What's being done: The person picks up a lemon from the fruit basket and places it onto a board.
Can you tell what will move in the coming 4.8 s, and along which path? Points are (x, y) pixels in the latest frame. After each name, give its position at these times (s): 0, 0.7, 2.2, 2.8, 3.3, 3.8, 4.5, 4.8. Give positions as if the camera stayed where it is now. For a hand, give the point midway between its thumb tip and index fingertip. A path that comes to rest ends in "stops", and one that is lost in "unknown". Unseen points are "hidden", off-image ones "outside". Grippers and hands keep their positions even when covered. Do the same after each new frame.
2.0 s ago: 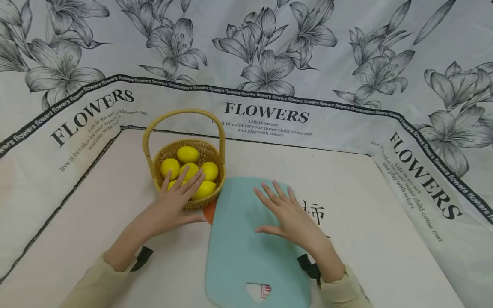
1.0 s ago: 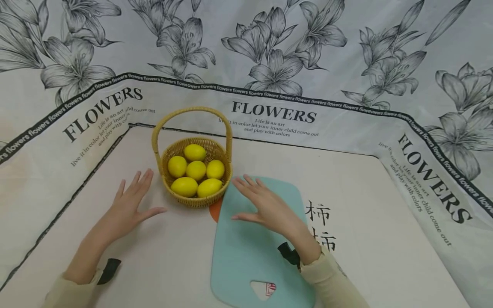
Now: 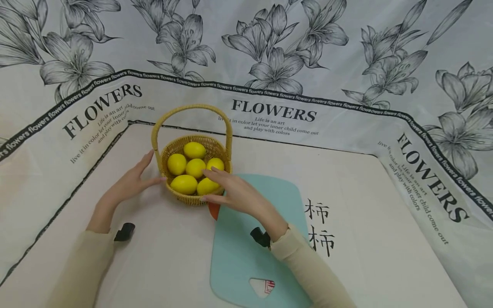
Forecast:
yellow lemon: (183, 183) (183, 183) (182, 182) (183, 180) (184, 177) (188, 172) (212, 171) (224, 172)
right hand: (210, 186) (192, 182) (189, 182) (191, 179) (191, 177) (196, 173) (220, 171) (230, 170)

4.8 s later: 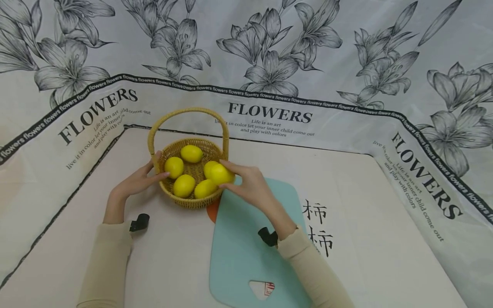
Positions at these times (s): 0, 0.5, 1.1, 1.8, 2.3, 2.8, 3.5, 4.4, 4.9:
yellow lemon: (221, 175) (239, 175) (243, 180) (240, 185) (239, 188) (238, 188) (236, 192) stops
right hand: (228, 173) (245, 174) (248, 178) (245, 184) (244, 185) (242, 184) (240, 185) (237, 184) (237, 176)

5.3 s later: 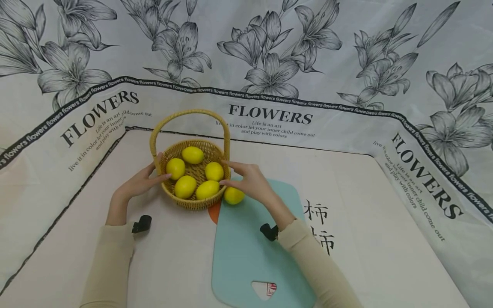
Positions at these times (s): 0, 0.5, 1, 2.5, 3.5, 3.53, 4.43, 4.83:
yellow lemon: (185, 187) (185, 187) (185, 187) (183, 184) (184, 180) (184, 180) (192, 176) (198, 175)
right hand: (229, 172) (209, 173) (194, 176) (189, 184) (191, 179) (191, 179) (198, 174) (205, 173)

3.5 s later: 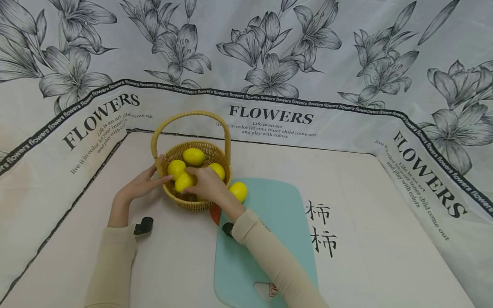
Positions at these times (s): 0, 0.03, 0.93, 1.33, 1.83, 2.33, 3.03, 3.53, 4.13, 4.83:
yellow lemon: (185, 181) (185, 181) (193, 178) (199, 177) (210, 176) (223, 177) (242, 178) (254, 180) (264, 188) (268, 194)
right hand: (192, 180) (192, 180) (199, 175) (206, 174) (217, 174) unknown

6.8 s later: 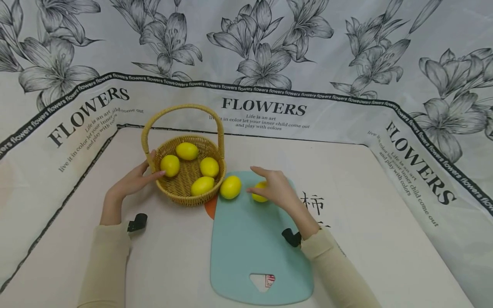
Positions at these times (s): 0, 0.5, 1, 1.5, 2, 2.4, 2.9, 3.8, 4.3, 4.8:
right hand: (257, 178) (242, 172) (224, 170) (215, 171) (208, 179) (207, 182) (206, 183) (203, 184) (202, 180) (202, 176)

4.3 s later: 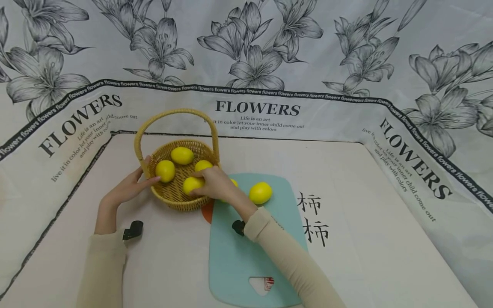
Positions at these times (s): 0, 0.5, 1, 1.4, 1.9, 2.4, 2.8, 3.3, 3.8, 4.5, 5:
yellow lemon: (194, 186) (193, 182) (195, 179) (201, 180) (210, 187) (217, 193) (223, 199) (228, 210) (229, 216) stops
right hand: (198, 185) (197, 180) (200, 177) (207, 178) (215, 184) (222, 190) (228, 197) (233, 209) (233, 214) stops

